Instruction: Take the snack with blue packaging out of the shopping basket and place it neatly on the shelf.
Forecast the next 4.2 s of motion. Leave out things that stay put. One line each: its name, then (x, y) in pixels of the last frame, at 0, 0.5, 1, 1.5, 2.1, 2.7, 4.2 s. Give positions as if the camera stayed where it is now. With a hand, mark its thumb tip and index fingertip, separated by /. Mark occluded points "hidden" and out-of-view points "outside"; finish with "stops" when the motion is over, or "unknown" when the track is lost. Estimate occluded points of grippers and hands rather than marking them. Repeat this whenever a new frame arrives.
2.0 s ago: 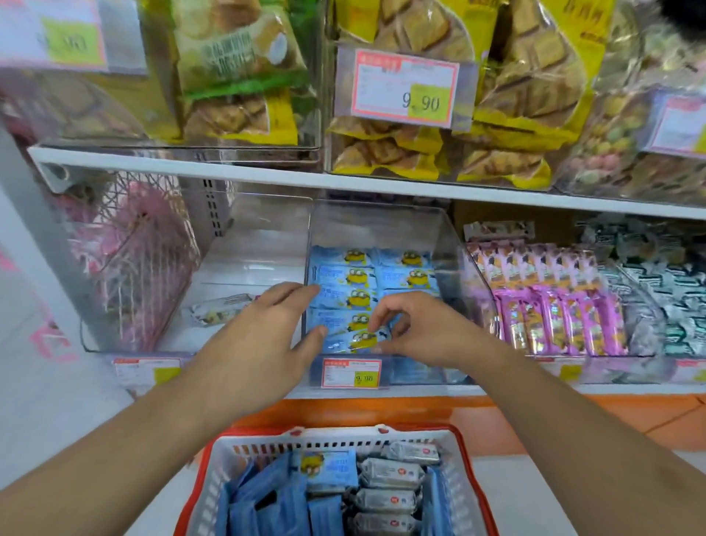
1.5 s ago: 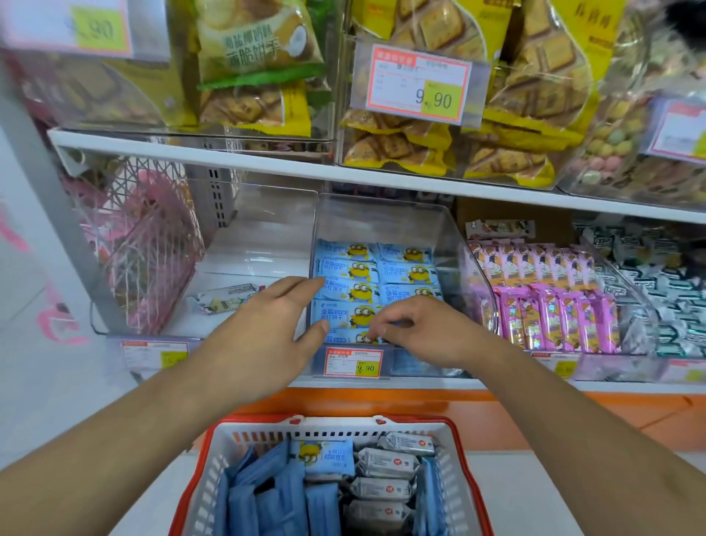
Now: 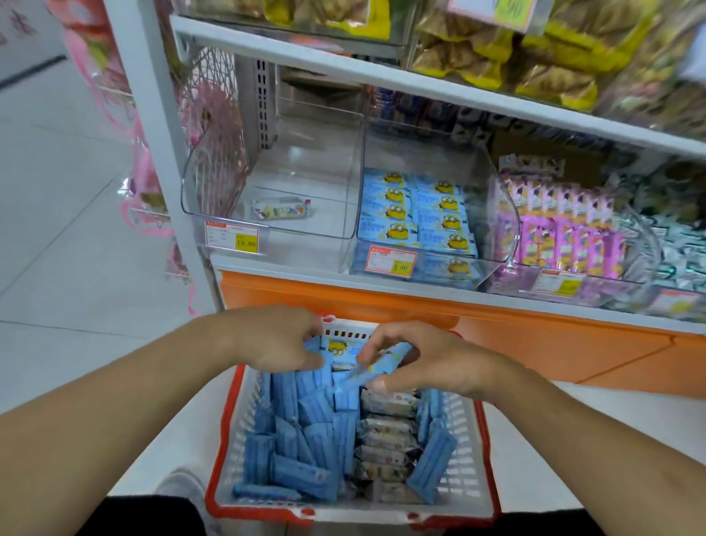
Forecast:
blue Minion snack packet: (375, 367) (416, 299) (452, 231) (456, 258) (451, 262) stops
blue Minion snack packet: (431, 461) (431, 461) (431, 461) (431, 461) (431, 461) (426, 470) (404, 271)
left hand: (322, 359)/(312, 346) (417, 318)/(425, 259) (455, 240)/(451, 212) (465, 255)/(461, 243) (453, 237)/(466, 238) (278, 388)/(250, 373) (404, 283)/(402, 263)
right hand: (372, 385)/(368, 364) (448, 295)/(434, 275) (539, 199)/(530, 191) (531, 207)/(518, 204) (523, 227)/(521, 216) (439, 444)/(432, 436) (423, 288)/(437, 265)

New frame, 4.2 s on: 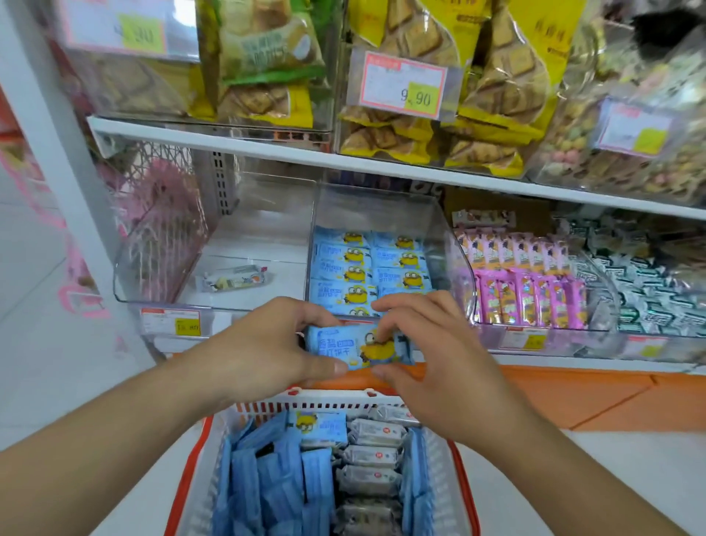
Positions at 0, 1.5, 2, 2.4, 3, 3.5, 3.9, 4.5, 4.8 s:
blue Minion snack packet: (357, 346) (345, 234) stops
blue Minion snack packet: hidden hidden outside outside (324, 419) (390, 292) (419, 233) (408, 237) (409, 236)
left hand: (350, 369)/(348, 344) (313, 266)/(321, 232) (246, 418)/(231, 415) (236, 491)/(180, 446) (324, 450)/(319, 395) (375, 310)/(381, 278) (397, 238)/(402, 225) (388, 245)/(398, 234) (414, 252)/(399, 241)
right hand: (373, 371)/(384, 345) (348, 242)/(348, 230) (310, 444)/(308, 430) (302, 523)/(314, 522) (354, 421)/(351, 393) (455, 267)/(451, 240) (458, 276)/(471, 240) stops

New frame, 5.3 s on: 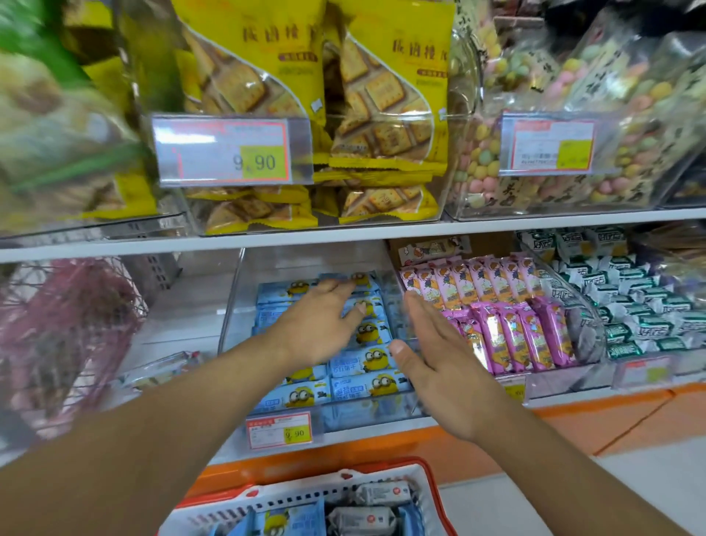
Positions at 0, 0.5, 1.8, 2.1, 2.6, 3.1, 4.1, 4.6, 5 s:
blue Minion snack packet: hidden hidden outside outside (290, 353) (280, 308) (273, 315) stops
left hand: (364, 303)/(353, 279) outside/(186, 535) outside outside (221, 372)/(224, 316) (218, 369)/(219, 309) outside outside outside
right hand: (394, 340)/(409, 290) (325, 472)/(335, 443) outside outside (304, 367)/(310, 350) (285, 322)/(284, 306) outside outside outside

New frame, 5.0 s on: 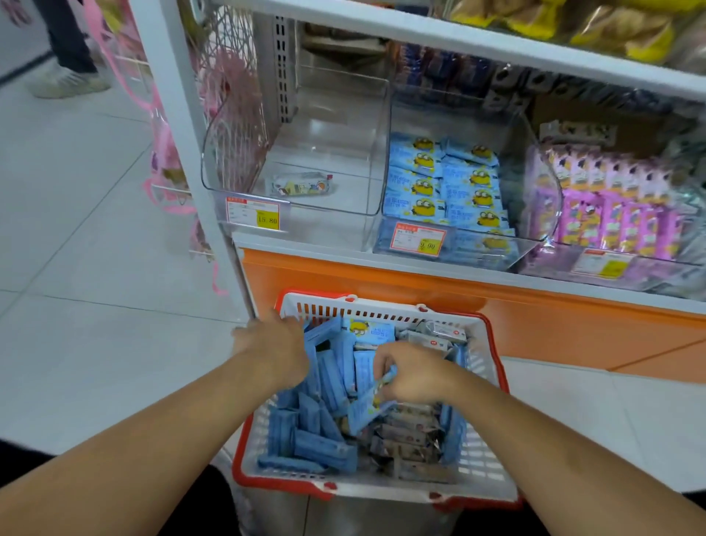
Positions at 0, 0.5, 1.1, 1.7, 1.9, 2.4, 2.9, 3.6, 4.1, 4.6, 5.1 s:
blue Minion snack packet: (371, 401) (451, 277) (486, 162) (482, 166) (482, 166) (479, 169) stops
blue Minion snack packet: (365, 371) (365, 371) (365, 371) (365, 371) (365, 371) (365, 371) (365, 371) (365, 371) (356, 376) (399, 315) (449, 210)
left hand: (301, 351)/(287, 333) (433, 310)/(422, 280) (463, 174)/(466, 157) (465, 172)/(477, 157) (448, 159)/(461, 137) (451, 164)/(452, 150) (462, 149)/(460, 130) (304, 346)/(270, 315) (314, 362)/(270, 323) (387, 302)/(363, 312) (424, 179)/(419, 191)
right hand: (376, 393)/(376, 378) (450, 286)/(462, 268) (539, 180)/(550, 149) (537, 183)/(552, 146) (535, 184)/(550, 148) (532, 187)/(551, 149) (525, 191)/(544, 153) (380, 378)/(368, 335) (350, 378)/(358, 369) (404, 306)/(408, 298) (456, 229)/(473, 207)

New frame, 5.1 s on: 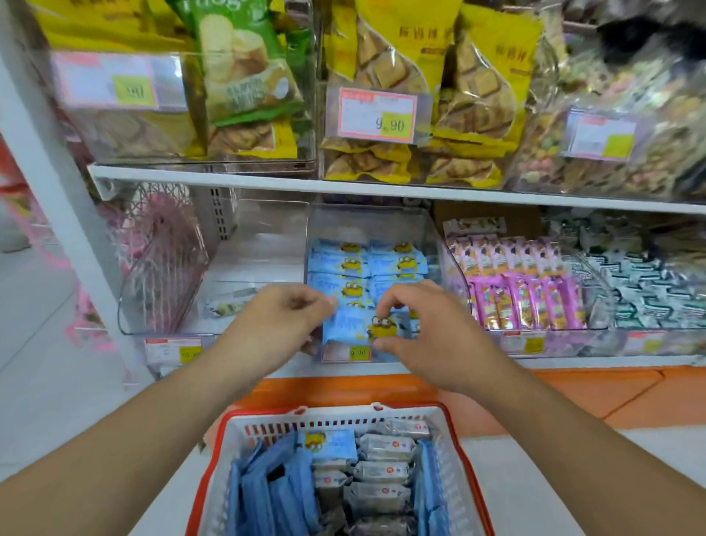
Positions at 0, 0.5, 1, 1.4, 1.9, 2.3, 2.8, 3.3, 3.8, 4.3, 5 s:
blue Minion snack packet: (362, 325) (336, 281) stops
blue Minion snack packet: hidden hidden hidden hidden outside outside (335, 412) (369, 361) (403, 277) (414, 278) (401, 284)
left hand: (333, 300)/(332, 311) (308, 279)/(309, 250) (308, 281)/(309, 248) (281, 336)/(283, 341) (235, 512)/(215, 514) (242, 501)/outside (321, 451)/(322, 405) (368, 385)/(358, 357) (399, 287)/(396, 271) (404, 288)/(411, 280) (385, 296)/(396, 295)
right hand: (371, 344)/(381, 321) (343, 288)/(331, 270) (345, 286)/(336, 264) (358, 343)/(350, 338) outside outside/(278, 535) (357, 408)/(346, 397) (379, 376)/(374, 350) (451, 279)/(451, 252) (449, 285)/(451, 255) (445, 296)/(450, 263)

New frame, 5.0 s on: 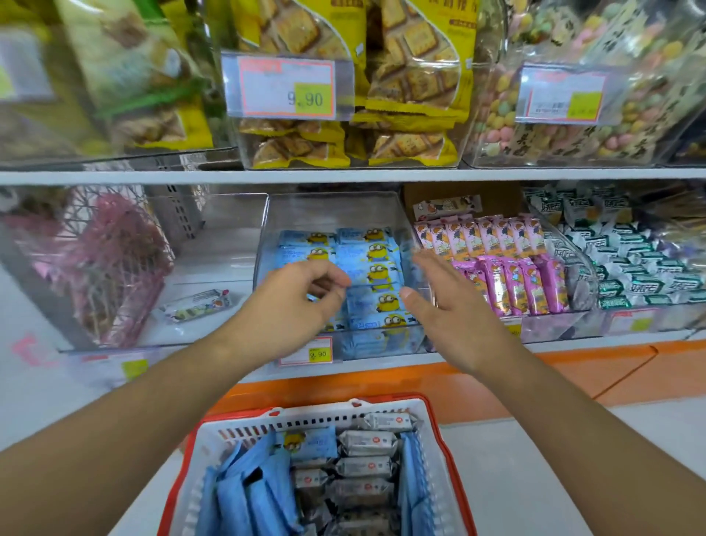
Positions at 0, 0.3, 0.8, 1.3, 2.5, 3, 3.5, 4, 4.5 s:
blue Minion snack packet: (280, 486) (280, 486) (263, 516) (264, 505) (309, 307) (299, 300) (294, 310) stops
blue Minion snack packet: hidden hidden hidden (239, 516) (239, 516) (239, 516) (239, 516) (239, 516) (213, 521)
left hand: (339, 292)/(350, 291) (256, 417)/(255, 425) (216, 491)/(166, 469) (212, 473)/(193, 477) (289, 324)/(285, 326) (250, 301)/(255, 272) (233, 314)/(237, 300) (189, 517)/(165, 505) (177, 493)/(171, 501)
right hand: (404, 288)/(412, 251) (354, 352)/(359, 334) outside/(284, 498) (266, 513)/(279, 505) (316, 332)/(330, 315) (305, 315)/(302, 301) (302, 304)/(303, 304) outside/(255, 533) (237, 526)/(240, 515)

